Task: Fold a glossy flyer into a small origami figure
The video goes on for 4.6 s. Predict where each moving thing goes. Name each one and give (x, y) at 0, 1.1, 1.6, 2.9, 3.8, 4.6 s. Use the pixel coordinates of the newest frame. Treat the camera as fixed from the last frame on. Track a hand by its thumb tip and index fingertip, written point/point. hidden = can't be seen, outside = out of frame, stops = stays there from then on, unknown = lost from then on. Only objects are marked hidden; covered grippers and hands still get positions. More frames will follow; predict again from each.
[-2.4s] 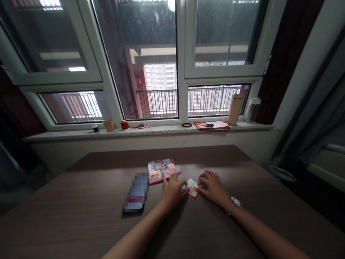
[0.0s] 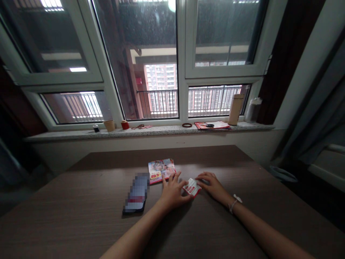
left hand: (192, 198)/(188, 184) (193, 198)/(188, 185) (191, 193)/(188, 185) stops

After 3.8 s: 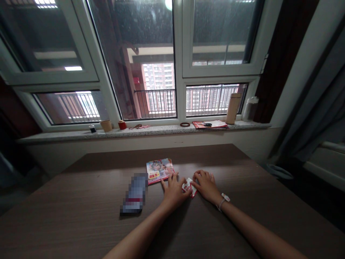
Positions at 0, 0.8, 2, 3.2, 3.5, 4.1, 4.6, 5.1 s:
right hand: (192, 181)/(193, 182) (193, 181)/(193, 181) (196, 181)/(195, 181) (194, 182)/(195, 185) (194, 183)/(195, 184) (193, 188)/(195, 184) (192, 193)/(195, 185) (191, 195)/(195, 185)

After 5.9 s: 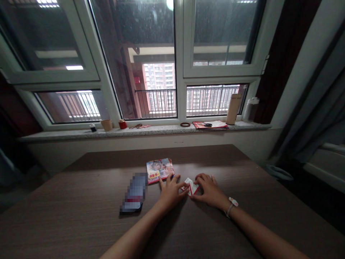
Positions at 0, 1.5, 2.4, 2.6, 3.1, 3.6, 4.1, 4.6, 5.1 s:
left hand: (189, 190)/(188, 186) (188, 192)/(188, 186) (189, 191)/(188, 181) (189, 191)/(187, 179) (189, 191)/(186, 177) (188, 192)/(187, 181) (188, 190)/(186, 180) (186, 190)/(189, 184) (186, 190)/(188, 185)
right hand: (191, 197)/(194, 185) (194, 184)/(194, 184) (193, 189)/(193, 188) stops

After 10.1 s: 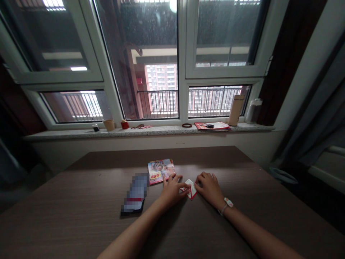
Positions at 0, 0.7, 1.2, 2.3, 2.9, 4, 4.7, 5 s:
right hand: (196, 183)/(197, 184) (196, 185)/(194, 185) (197, 187)/(194, 185) (195, 188)/(193, 182) (196, 188)/(190, 183) (193, 190)/(192, 191) (193, 187)/(196, 191) (195, 186)/(196, 187)

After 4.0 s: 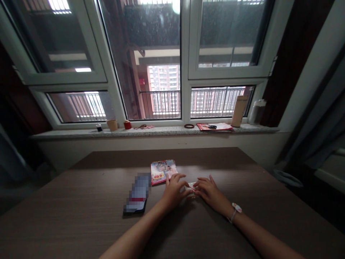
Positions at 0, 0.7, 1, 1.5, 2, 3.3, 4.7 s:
right hand: (195, 192)/(195, 192) (196, 189)/(199, 192) (198, 187)/(199, 188) (199, 185)/(197, 186) (199, 187)/(194, 182) (199, 189)/(192, 188) (199, 190)/(195, 190)

